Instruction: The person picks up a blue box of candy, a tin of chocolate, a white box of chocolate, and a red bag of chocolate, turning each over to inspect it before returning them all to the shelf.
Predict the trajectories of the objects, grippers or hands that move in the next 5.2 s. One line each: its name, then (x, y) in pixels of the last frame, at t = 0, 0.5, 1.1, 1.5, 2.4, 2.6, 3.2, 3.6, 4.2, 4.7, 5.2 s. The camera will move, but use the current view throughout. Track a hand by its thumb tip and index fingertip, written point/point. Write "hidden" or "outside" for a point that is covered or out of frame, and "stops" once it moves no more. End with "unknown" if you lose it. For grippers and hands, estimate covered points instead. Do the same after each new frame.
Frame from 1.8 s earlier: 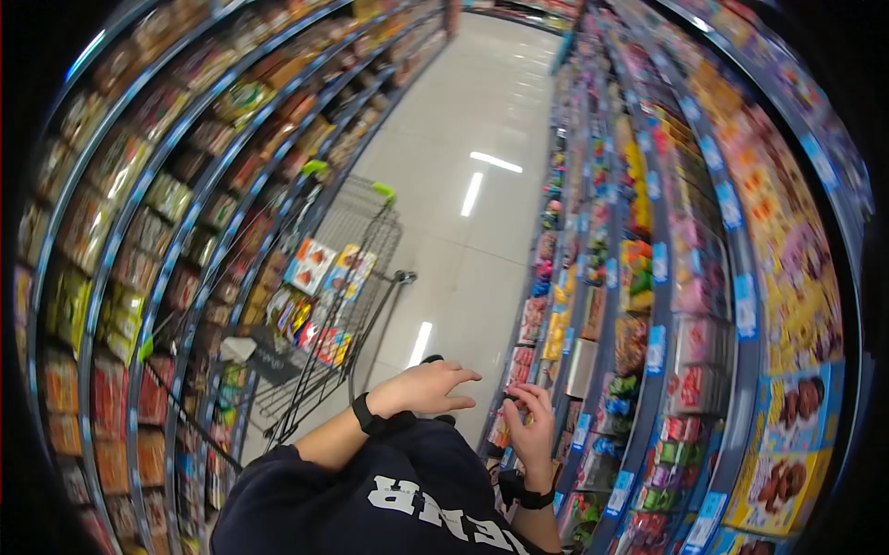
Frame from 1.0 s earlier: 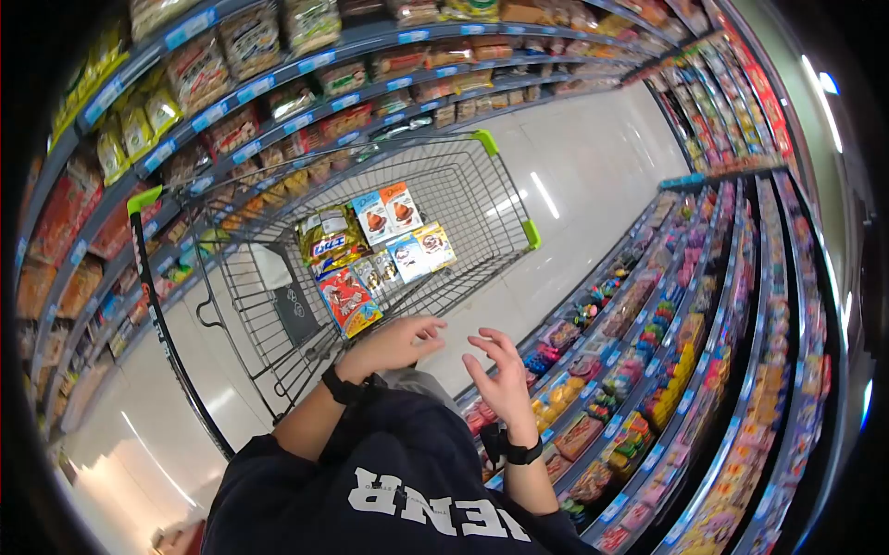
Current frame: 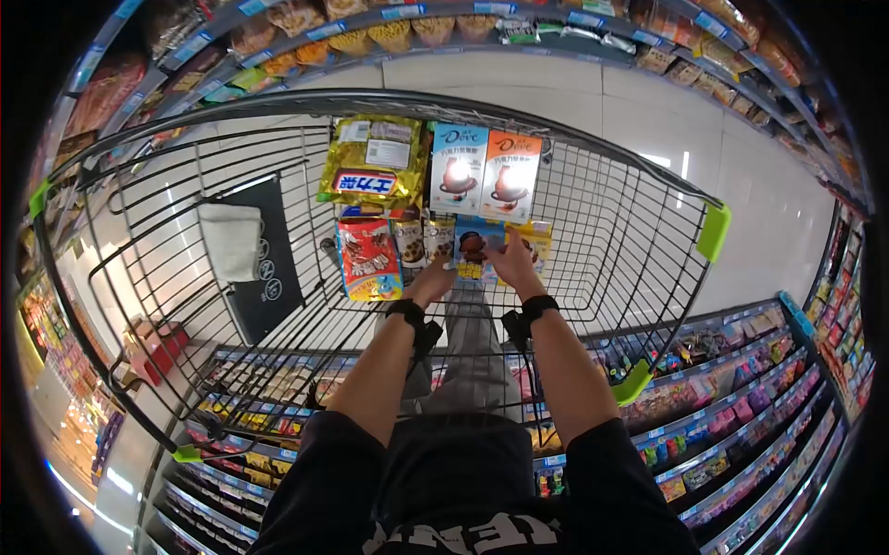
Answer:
blue candy box: (478, 250) (480, 265) (488, 432) outside outside outside outside outside outside outside outside
left hand: (456, 269)/(448, 260) (466, 281)/(465, 284) (438, 442)/(449, 417) outside outside outside outside outside outside outside outside
right hand: (486, 249)/(507, 229) (493, 253)/(504, 233) (513, 445)/(559, 399) outside outside outside outside outside outside outside outside

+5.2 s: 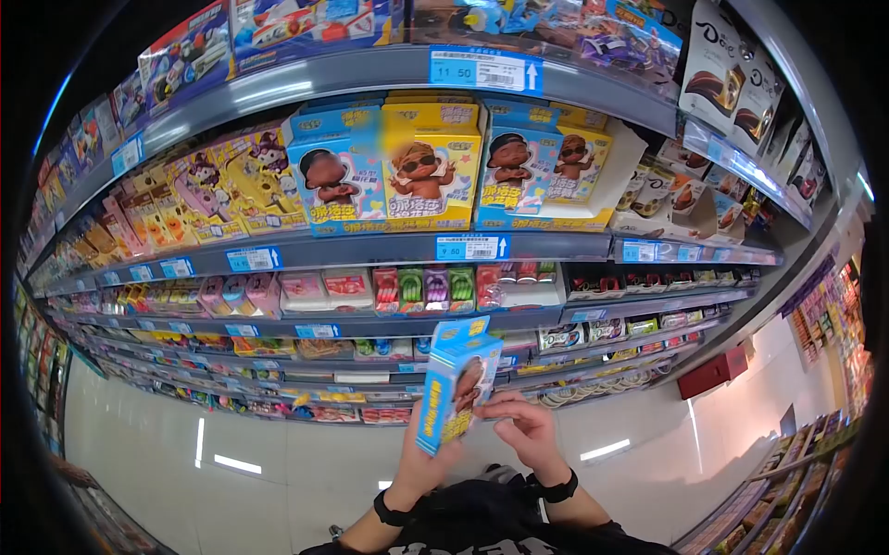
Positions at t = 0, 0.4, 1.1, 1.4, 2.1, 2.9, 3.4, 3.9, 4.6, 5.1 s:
blue candy box: (458, 384) (515, 379) (519, 375) (519, 374) (496, 391) (496, 347) (565, 191) (537, 173) (523, 179) (523, 179)
left hand: (463, 438)/(446, 396) (493, 424)/(481, 392) (494, 405)/(483, 378) (490, 405)/(480, 377) (453, 405)/(461, 381) (439, 384)/(439, 352) (529, 249)/(513, 203) (538, 232)/(528, 186) (450, 389)/(441, 362) outside
right hand: (493, 428)/(490, 397) (538, 408)/(542, 366) (554, 392)/(550, 352) (558, 398)/(557, 354) (547, 391)/(532, 363) (525, 371)/(547, 325) (615, 209)/(629, 180) (572, 189)/(581, 171) (486, 377)/(471, 354) outside

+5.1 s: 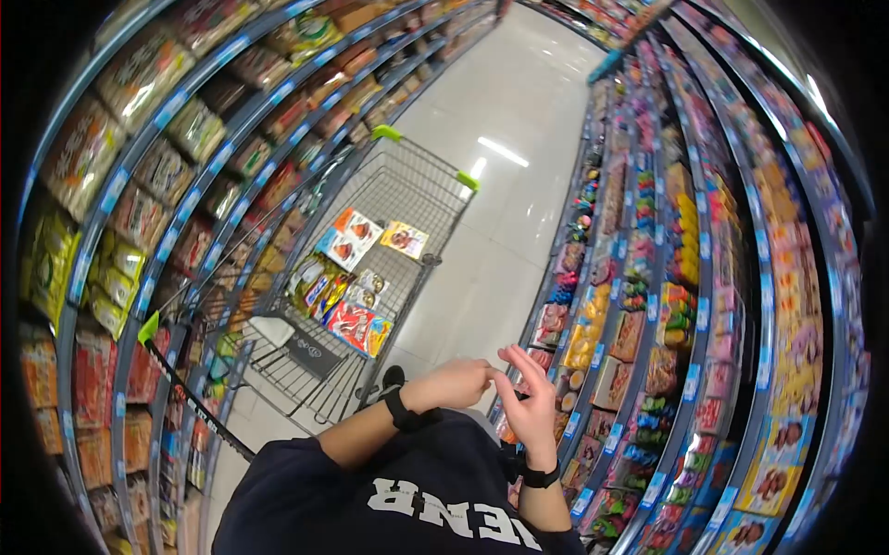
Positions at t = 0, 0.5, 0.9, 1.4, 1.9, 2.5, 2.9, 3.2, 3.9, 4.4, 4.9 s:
yellow candy box: (404, 239) (404, 239) (404, 239) (401, 239) (390, 228) (482, 192) (600, 313) (658, 410) outside outside (660, 539)
left hand: (485, 386)/(495, 380) (385, 284)/(389, 275) (390, 246)/(390, 247) (401, 239)/(403, 247) (389, 224)/(390, 234) (469, 197)/(466, 190) (585, 297)/(588, 293) (642, 397)/(652, 385) outside/(647, 553) (638, 553)/(653, 545) (644, 546)/(667, 535)
right hand: (502, 376)/(511, 352) (392, 264)/(392, 240) (393, 211)/(396, 203) (413, 248)/(414, 239) (400, 221)/(400, 220) (508, 196)/(502, 184) (607, 334)/(613, 314) (662, 430)/(672, 414) outside outside (634, 549)/(647, 547)

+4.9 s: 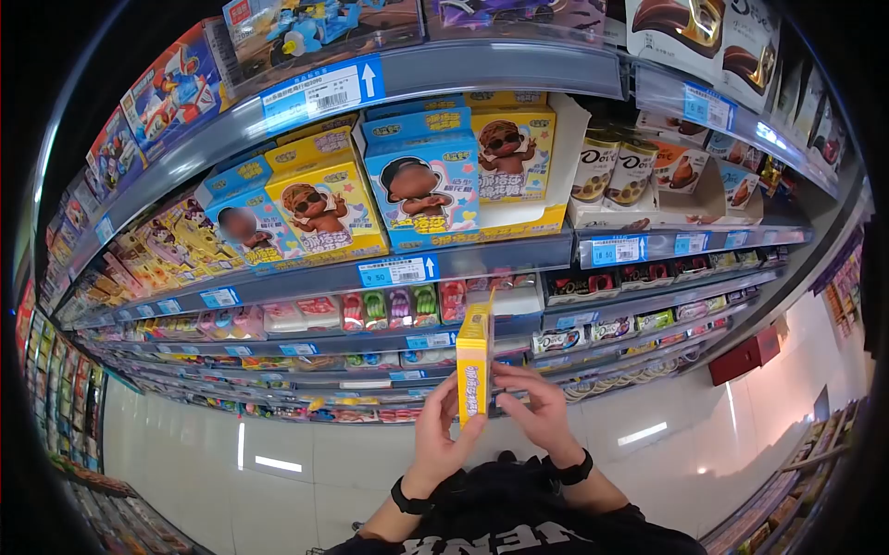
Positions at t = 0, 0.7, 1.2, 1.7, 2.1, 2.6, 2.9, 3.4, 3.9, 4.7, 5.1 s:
yellow candy box: (475, 361) (482, 379) (472, 360) (460, 364) (458, 361) (455, 385) (455, 377) (459, 375) (461, 380) (467, 391) (468, 409)
left hand: (483, 421)/(459, 379) (496, 447)/(470, 386) (438, 406)/(434, 374) (430, 412)/(424, 380) (463, 424)/(433, 384) (465, 441)/(444, 402) (444, 430)/(423, 391) (436, 410)/(429, 381) (430, 413)/(421, 381) (426, 416)/(416, 377) (415, 406)/(420, 375)
right hand: (498, 410)/(492, 383) (503, 385)/(490, 372) (516, 393)/(511, 372) (501, 393)/(490, 365) (488, 404)/(487, 366) (483, 396)/(475, 369) (489, 393)/(489, 362) (501, 406)/(503, 359) (506, 404)/(504, 365) (517, 411)/(504, 381) (515, 404)/(499, 373)

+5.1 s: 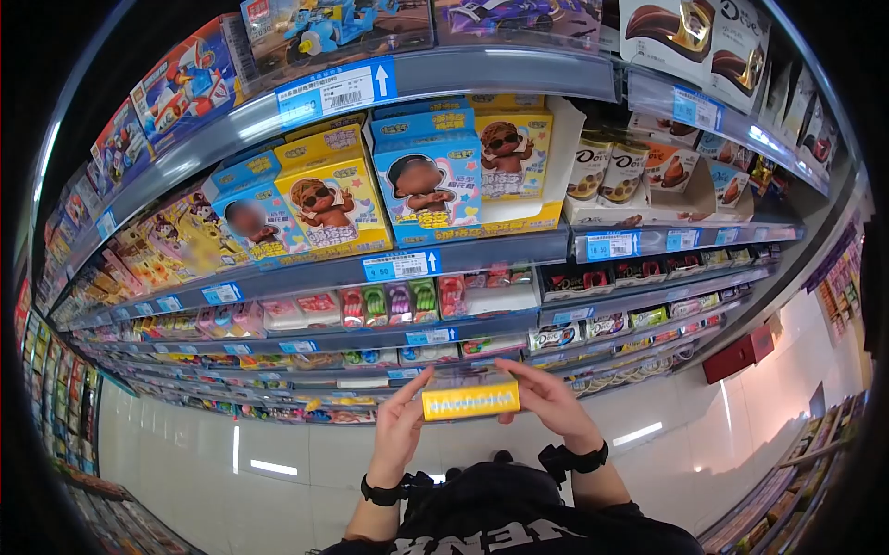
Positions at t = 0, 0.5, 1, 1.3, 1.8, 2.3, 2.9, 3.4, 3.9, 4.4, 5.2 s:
yellow candy box: (471, 398) (484, 381) (551, 252) (542, 199) (531, 166) (519, 164) stops
left hand: (418, 397)/(422, 368) (436, 396)/(437, 363) (484, 286)/(481, 245) (492, 245)/(477, 196) (512, 208)/(497, 159) (517, 209)/(506, 184) (424, 421)/(415, 411) outside outside outside outside
right hand: (516, 394)/(500, 364) (524, 394)/(514, 359) (579, 278)/(607, 236) (589, 208)/(609, 167) (583, 184)/(601, 174) (546, 206)/(552, 178) (415, 392)/(394, 359) outside outside outside outside

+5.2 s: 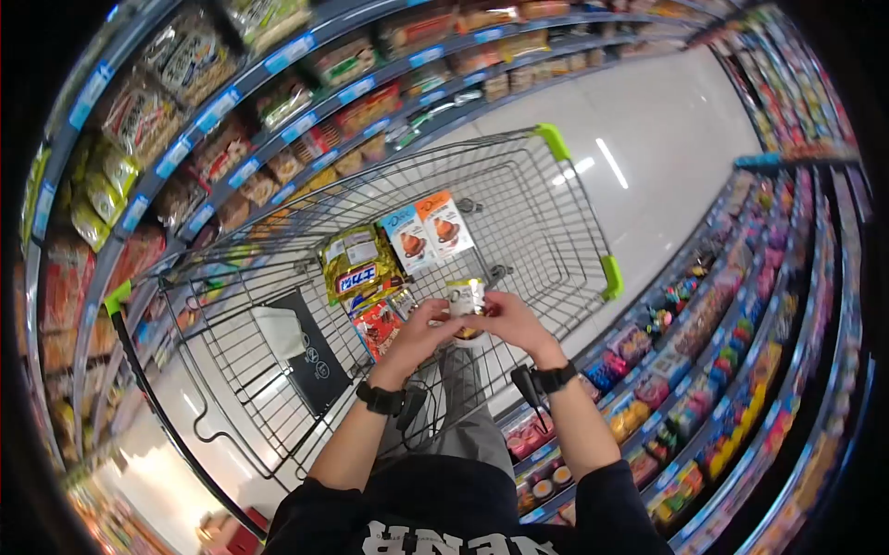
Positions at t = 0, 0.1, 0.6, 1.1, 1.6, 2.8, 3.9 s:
white and gold Dove chocolate tin: (467, 307) (500, 351) outside outside outside outside outside
left hand: (457, 320)/(450, 306) (486, 372)/(484, 342) outside/(587, 547) outside outside outside outside
right hand: (468, 322)/(468, 310) (501, 369)/(497, 348) outside outside outside outside outside

